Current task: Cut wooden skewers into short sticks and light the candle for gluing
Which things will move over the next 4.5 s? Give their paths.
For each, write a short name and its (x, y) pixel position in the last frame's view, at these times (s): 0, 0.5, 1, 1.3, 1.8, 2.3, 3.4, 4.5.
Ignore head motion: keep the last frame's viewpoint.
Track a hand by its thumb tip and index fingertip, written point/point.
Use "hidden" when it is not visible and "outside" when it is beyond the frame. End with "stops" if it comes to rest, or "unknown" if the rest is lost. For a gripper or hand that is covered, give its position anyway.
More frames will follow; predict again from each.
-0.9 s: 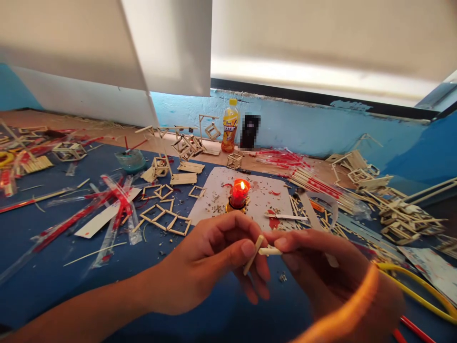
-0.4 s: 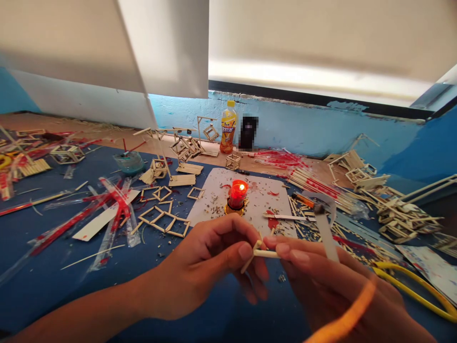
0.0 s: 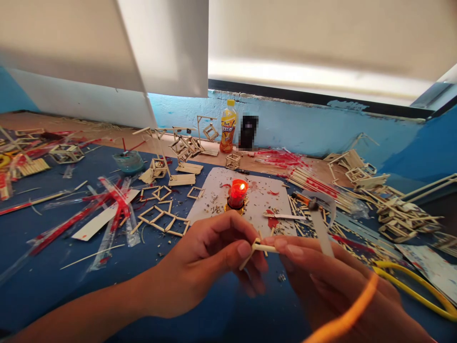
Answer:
small frame of short wooden sticks: (261, 248) (258, 248) (257, 248) (256, 248) (255, 247) (256, 248) (255, 225) (268, 230)
translucent glue stick with blackened tip: (321, 230) (315, 243) (307, 246) (304, 242) (297, 235) (301, 226) hidden hidden
left hand: (254, 245)/(261, 251) (255, 264)/(256, 244) (250, 258)/(255, 246) (250, 255)/(255, 244) (250, 255)/(260, 246) (264, 277)/(259, 233) (257, 226)/(255, 230) (245, 246)/(245, 249)
right hand: (282, 284)/(289, 252) (288, 295)/(291, 269) (291, 290)/(283, 266) (288, 281)/(275, 258) (279, 278)/(264, 253) (279, 266)/(273, 257) (263, 221)/(260, 209) (278, 204)/(267, 202)

